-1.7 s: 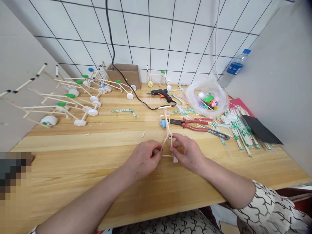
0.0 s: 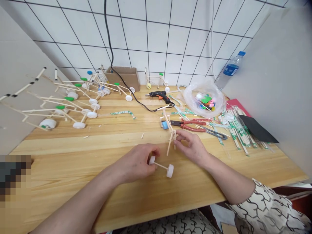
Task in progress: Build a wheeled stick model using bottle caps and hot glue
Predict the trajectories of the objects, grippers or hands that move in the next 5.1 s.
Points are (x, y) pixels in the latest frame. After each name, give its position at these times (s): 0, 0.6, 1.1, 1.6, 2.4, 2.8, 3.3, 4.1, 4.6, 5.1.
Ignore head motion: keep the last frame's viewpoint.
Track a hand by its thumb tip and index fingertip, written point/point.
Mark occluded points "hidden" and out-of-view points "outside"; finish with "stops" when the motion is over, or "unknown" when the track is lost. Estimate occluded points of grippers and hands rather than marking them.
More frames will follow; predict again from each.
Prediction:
stick axle with two white caps: (161, 166) (155, 161) stops
short wooden stick: (169, 145) (176, 142) (175, 140) (174, 142) (176, 138) (177, 138) stops
short wooden stick: (175, 140) (179, 135) (179, 134) (180, 133) hidden hidden hidden hidden hidden hidden
left hand: (153, 164)/(160, 161) (161, 145)/(161, 146) (177, 127)/(177, 129) (177, 129)/(173, 131) (179, 129)/(174, 132) (180, 128)/(176, 134) (179, 128)/(176, 134) stops
right hand: (175, 141)/(171, 136) (177, 136)/(172, 135) (179, 137)/(173, 132) (181, 136)/(180, 136) (176, 144)/(176, 142) (178, 143)/(176, 143) (179, 143)/(178, 146) (179, 143)/(175, 147) stops

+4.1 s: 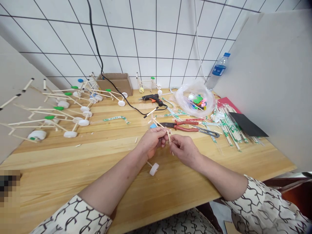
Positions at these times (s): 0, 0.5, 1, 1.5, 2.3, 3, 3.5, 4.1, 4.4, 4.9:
short wooden stick: (171, 143) (171, 143) (171, 142) (171, 141) (170, 143) (169, 143) (164, 147) (159, 145) (161, 141) (160, 141)
left hand: (170, 129)/(167, 135) (170, 130)/(167, 135) (169, 130)/(168, 134) (171, 129)/(169, 134) (171, 129)/(167, 134) (169, 128)/(166, 136) (169, 142)/(163, 135) (164, 142)/(163, 136) (165, 143)/(165, 138) (162, 142)/(166, 139)
right hand: (172, 145)/(169, 148) (172, 146)/(168, 147) (173, 145)/(168, 147) (172, 143)/(169, 146) (173, 137)/(173, 140) (172, 138)/(173, 142) (169, 143)/(171, 146) (168, 139)/(165, 139) (165, 140)/(161, 140) (165, 139)/(161, 142)

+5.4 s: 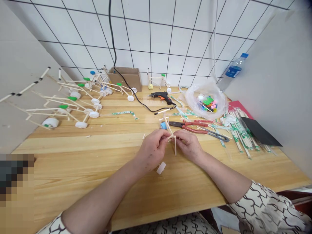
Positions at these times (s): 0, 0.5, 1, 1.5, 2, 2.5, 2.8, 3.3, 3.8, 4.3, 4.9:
short wooden stick: (168, 138) (165, 134) (164, 132) (176, 139) (179, 147) (181, 149) (166, 132) (166, 137) (169, 134) (172, 135) (172, 135)
left hand: (167, 139)/(173, 139) (165, 135)/(170, 135) (167, 131)/(167, 130) (177, 141)/(178, 141) (180, 148)/(179, 150) (185, 148)/(178, 147) (170, 133)/(167, 131) (176, 138)/(173, 139) (174, 137)/(178, 130) (175, 136)/(178, 136) (172, 136)/(174, 138)
right hand: (174, 138)/(171, 142) (173, 138)/(171, 141) (175, 138)/(171, 140) (181, 145)/(181, 139) (183, 146)/(183, 152) (185, 147)/(184, 155) (191, 131)/(191, 138) (184, 133)/(191, 144) (182, 134)/(179, 132) (175, 141)/(178, 141) (173, 140)/(179, 145)

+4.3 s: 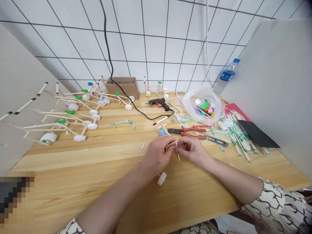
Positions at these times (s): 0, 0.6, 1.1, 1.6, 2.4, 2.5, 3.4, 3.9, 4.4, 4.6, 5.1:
short wooden stick: (171, 144) (171, 144) (171, 145) (168, 144) (171, 156) (172, 157) (171, 154) (169, 152) (171, 157) (170, 157) (172, 159)
short wooden stick: (178, 152) (175, 153) (180, 151) (179, 152) (183, 148) (181, 152) (182, 158) (182, 161) (182, 161) (180, 159) (179, 162)
left hand: (174, 145)/(177, 145) (171, 145)/(173, 147) (170, 145)/(173, 145) (168, 145)/(172, 143) (178, 156)/(176, 160) (177, 158)/(176, 162) (183, 161)/(176, 165) (182, 164)/(178, 167) (182, 164)/(178, 170) (181, 163)/(175, 172) (178, 163)/(173, 171)
right hand: (174, 149)/(177, 149) (172, 149)/(178, 154) (175, 147)/(179, 150) (175, 149)/(176, 148) (178, 148)/(182, 151) (180, 145)/(182, 150) (186, 148)/(184, 152) (190, 148)/(191, 154) (186, 144)/(198, 151) (194, 151)/(189, 154) (194, 153)/(190, 155)

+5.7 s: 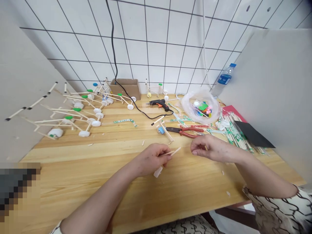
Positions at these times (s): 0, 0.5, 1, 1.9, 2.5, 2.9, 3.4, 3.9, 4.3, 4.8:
short wooden stick: (168, 153) (166, 154) (167, 156) (161, 145) (139, 148) (148, 141) (170, 147) (151, 138) (146, 135) (148, 137)
short wooden stick: (173, 154) (171, 154) (172, 157) (167, 145) (147, 148) (153, 139) (175, 145) (157, 133) (151, 131) (153, 132)
left hand: (174, 158)/(168, 164) (170, 158)/(166, 165) (171, 161)/(166, 167) (166, 153)/(163, 158) (144, 155)/(141, 166) (157, 143)/(156, 151) (176, 150)/(176, 159) (158, 138)/(158, 145) (153, 137)/(154, 140) (153, 137)/(154, 142)
right hand: (194, 154)/(196, 157) (191, 153)/(193, 154) (231, 189)/(233, 193) (200, 203)/(196, 206) outside (165, 196)/(167, 199) (181, 149)/(174, 140) (165, 144)/(165, 145) (154, 142)/(153, 145) (155, 142)/(158, 146)

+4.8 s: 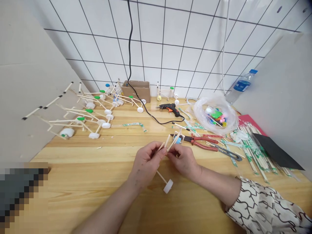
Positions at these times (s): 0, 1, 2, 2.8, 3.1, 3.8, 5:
wooden stick frame with blue cap wheel: (175, 138) (176, 137) (180, 145) (180, 146) (181, 150) (185, 152) (185, 158)
short wooden stick: (160, 148) (161, 150) (163, 149) (166, 155) (166, 155) (167, 155) (169, 157)
short wooden stick: (166, 143) (167, 146) (169, 145) (173, 152) (174, 152) (176, 154) (175, 155)
left hand: (167, 149)/(167, 153) (170, 151)/(168, 155) (169, 151)/(169, 155) (172, 156)/(171, 163) (171, 156)/(172, 163) (172, 157)/(172, 162) (169, 159)/(178, 155)
right hand: (166, 152)/(168, 156) (177, 145)/(170, 145) (189, 147)/(186, 150) (183, 146)/(185, 149) (181, 154)/(185, 153) (190, 146)/(193, 154) (198, 154)/(195, 160)

